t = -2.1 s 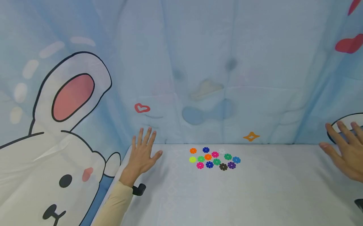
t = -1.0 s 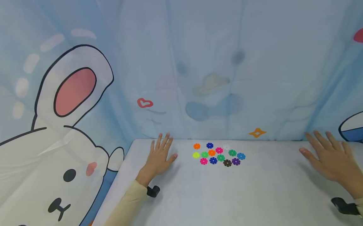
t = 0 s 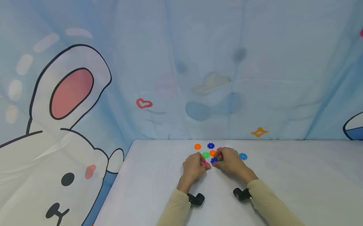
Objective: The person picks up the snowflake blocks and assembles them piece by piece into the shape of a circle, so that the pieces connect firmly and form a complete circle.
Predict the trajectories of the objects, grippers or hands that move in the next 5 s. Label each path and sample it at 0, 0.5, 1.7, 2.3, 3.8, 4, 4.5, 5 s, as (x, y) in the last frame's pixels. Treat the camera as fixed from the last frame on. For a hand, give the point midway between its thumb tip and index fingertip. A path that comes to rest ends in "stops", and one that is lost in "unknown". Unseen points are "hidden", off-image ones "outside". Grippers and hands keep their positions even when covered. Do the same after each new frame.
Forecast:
pink snowflake block: (206, 164) (206, 161) (211, 153) (211, 154) (209, 151) (209, 150) (209, 151) (212, 153)
dark blue snowflake block: (214, 161) (219, 154) (218, 149) (216, 151) (215, 146) (216, 147) (216, 148) (218, 149)
brown snowflake block: (228, 164) (228, 164) (228, 164) (228, 164) (228, 149) (227, 143) (225, 144) (224, 146)
left hand: (217, 162) (214, 158) (219, 151) stops
right hand: (223, 160) (228, 153) (230, 147) (228, 149) (237, 147) (236, 141) stops

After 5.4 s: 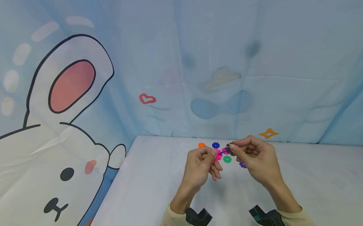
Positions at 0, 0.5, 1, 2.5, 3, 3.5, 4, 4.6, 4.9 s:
pink snowflake block: (217, 155) (214, 161) (213, 165) (216, 167) (216, 169) (219, 171) (220, 174) stops
dark blue snowflake block: (223, 151) (218, 155) (212, 157) (214, 159) (215, 160) (218, 161) (219, 165) stops
brown snowflake block: (230, 148) (223, 149) (213, 150) (214, 151) (216, 152) (219, 153) (220, 156) stops
green snowflake block: (227, 159) (227, 159) (227, 159) (229, 163) (226, 147) (228, 146) (226, 150) (222, 152) (222, 151)
right hand: (241, 145) (234, 146) (239, 145) (235, 163) (237, 146) (238, 144) (237, 148) (234, 149) (233, 148)

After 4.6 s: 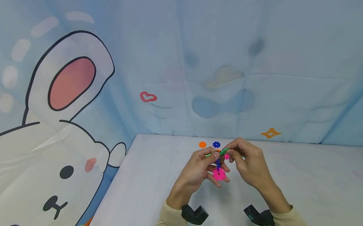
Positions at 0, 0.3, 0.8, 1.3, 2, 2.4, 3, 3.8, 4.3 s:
pink snowflake block: (219, 175) (219, 174) (213, 165) (215, 166) (217, 169) (219, 173) (219, 176) (217, 177) (216, 178)
dark blue snowflake block: (218, 164) (219, 164) (210, 157) (212, 158) (213, 162) (217, 165) (217, 167) (217, 169) (215, 170)
brown snowflake block: (220, 158) (220, 157) (208, 150) (209, 151) (210, 155) (215, 158) (218, 160) (218, 163) (217, 164)
green snowflake block: (223, 152) (224, 151) (211, 143) (211, 143) (212, 147) (219, 150) (222, 151) (222, 156) (220, 157)
purple snowflake block: (244, 164) (244, 164) (244, 164) (244, 165) (233, 147) (231, 143) (232, 145) (230, 149) (227, 151)
left hand: (231, 156) (231, 156) (218, 149) (220, 147) (222, 149) (227, 153) (230, 154) (231, 157) (228, 159)
right hand: (236, 149) (235, 148) (254, 159) (252, 164) (243, 144) (242, 141) (242, 142) (240, 145) (237, 147)

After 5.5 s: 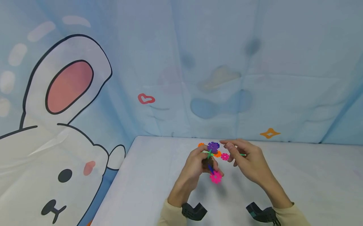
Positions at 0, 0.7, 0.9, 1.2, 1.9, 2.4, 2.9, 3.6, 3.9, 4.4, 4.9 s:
pink snowflake block: (216, 177) (206, 165) (211, 163) (217, 167) (226, 178) (229, 185) (225, 190) (215, 188) (202, 175) (203, 170) (210, 162)
dark blue snowflake block: (211, 169) (200, 161) (204, 160) (210, 163) (219, 172) (222, 178) (219, 181) (210, 179) (196, 168) (195, 166) (202, 161)
brown snowflake block: (207, 163) (195, 156) (197, 156) (202, 158) (212, 165) (215, 170) (214, 173) (206, 171) (191, 162) (191, 161) (196, 159)
green snowflake block: (209, 155) (193, 148) (195, 149) (201, 151) (211, 156) (216, 160) (216, 163) (208, 163) (191, 154) (187, 155) (191, 154)
purple snowflake block: (213, 148) (193, 140) (194, 141) (200, 143) (213, 148) (217, 152) (219, 154) (212, 154) (192, 146) (184, 147) (186, 149)
pink snowflake block: (225, 156) (224, 158) (225, 159) (225, 163) (228, 148) (226, 146) (225, 149) (215, 149) (197, 140) (185, 140) (186, 141)
left hand: (220, 152) (205, 142) (205, 142) (210, 143) (220, 147) (225, 149) (226, 152) (218, 149) (202, 144) (192, 141) (196, 140)
right hand: (232, 144) (233, 162) (235, 164) (235, 163) (237, 149) (236, 144) (235, 146) (227, 147) (223, 146) (218, 159) (210, 162)

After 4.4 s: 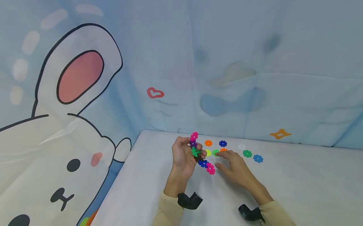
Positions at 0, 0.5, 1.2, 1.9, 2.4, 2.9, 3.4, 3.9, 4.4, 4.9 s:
pink snowflake block: (210, 168) (218, 160) (217, 160) (221, 167) (225, 177) (224, 175) (218, 172) (215, 169) (216, 171) (209, 160)
dark blue snowflake block: (203, 164) (210, 159) (209, 159) (213, 165) (218, 171) (217, 172) (214, 172) (213, 171) (211, 171) (201, 160)
brown snowflake block: (199, 158) (204, 156) (201, 156) (206, 160) (210, 165) (213, 165) hidden hidden hidden (193, 159)
green snowflake block: (195, 152) (199, 151) (198, 152) (202, 155) (209, 159) hidden hidden hidden hidden (189, 154)
purple snowflake block: (192, 144) (194, 146) (192, 146) (200, 148) (209, 150) (209, 150) (208, 152) (208, 154) (204, 152) (184, 148)
pink snowflake block: (194, 137) (194, 138) (194, 138) (201, 141) (213, 142) (218, 146) (219, 149) (217, 151) (213, 149) (186, 141)
yellow snowflake block: (208, 153) hidden hidden (218, 162) (228, 137) (229, 141) (229, 144) (224, 146) (219, 143) (188, 132)
left hand: (201, 138) (205, 137) (204, 136) (211, 137) (222, 142) (228, 145) (230, 147) (228, 149) (225, 146) (196, 137)
right hand: (225, 158) (216, 160) (218, 158) (226, 162) (236, 135) (240, 138) (241, 143) (237, 144) (231, 144) (229, 140)

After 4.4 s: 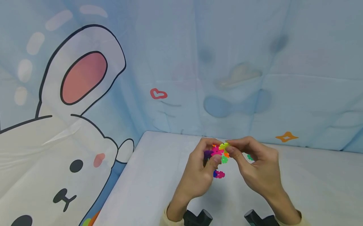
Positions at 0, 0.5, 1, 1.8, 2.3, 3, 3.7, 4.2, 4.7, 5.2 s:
pink snowflake block: (220, 175) (213, 163) (215, 165) (220, 180) (224, 186) (229, 193) (225, 194) (223, 195) (215, 187) (212, 185)
dark blue snowflake block: (215, 174) (204, 162) (208, 164) (212, 176) (216, 182) (220, 187) (218, 189) (215, 188) (207, 182) (205, 180)
brown snowflake block: hidden (196, 161) (199, 162) (204, 171) (208, 176) (212, 181) (210, 183) (207, 182) (199, 176) (197, 176)
green snowflake block: hidden (192, 156) (194, 157) (201, 165) hidden hidden hidden hidden (197, 170) (195, 170)
purple snowflake block: (208, 154) (187, 150) (191, 149) (201, 155) (207, 159) (212, 162) hidden hidden (197, 160) (195, 162)
pink snowflake block: (217, 151) (189, 143) (191, 143) (201, 149) hidden hidden hidden hidden (196, 152) (196, 154)
yellow snowflake block: (223, 146) (191, 134) (193, 135) (203, 140) (211, 144) (216, 147) (215, 150) (213, 149) (200, 144) (198, 146)
light green snowflake block: (224, 159) (224, 159) (223, 160) (227, 155) (227, 142) (227, 146) (223, 148) (221, 146) (202, 139) (200, 142)
orange snowflake block: (227, 154) (227, 154) (227, 153) (235, 164) (235, 164) (235, 164) (235, 164) (235, 164) (235, 164) hidden
left hand: (229, 149) (199, 139) (201, 137) (211, 141) (219, 143) (223, 146) (224, 147) (222, 147) (208, 142) (207, 142)
right hand: (236, 146) (233, 143) (231, 160) (236, 155) (236, 143) (237, 145) (232, 146) (230, 148) (231, 143) (219, 148)

